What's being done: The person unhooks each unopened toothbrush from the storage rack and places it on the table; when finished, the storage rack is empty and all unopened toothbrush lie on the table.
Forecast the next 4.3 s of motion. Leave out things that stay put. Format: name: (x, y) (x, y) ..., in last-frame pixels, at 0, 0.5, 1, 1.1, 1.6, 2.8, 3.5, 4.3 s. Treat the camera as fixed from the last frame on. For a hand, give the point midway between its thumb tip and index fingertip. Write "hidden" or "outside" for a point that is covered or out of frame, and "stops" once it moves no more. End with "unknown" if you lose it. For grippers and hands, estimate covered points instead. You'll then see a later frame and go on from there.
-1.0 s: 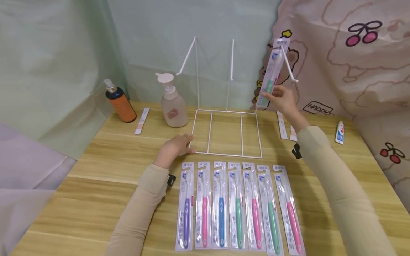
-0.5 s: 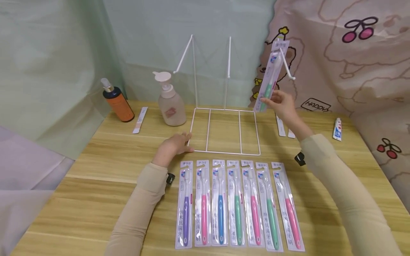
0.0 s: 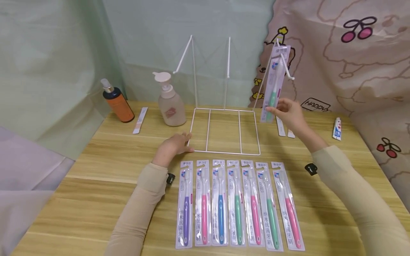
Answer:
packaged green toothbrush: (275, 84) (276, 97) (279, 107) (280, 109) (280, 112) (305, 129) (310, 177) hidden
right hand: (263, 106) (262, 120) (264, 132) (265, 134) (268, 134) (292, 150) (307, 186) unknown

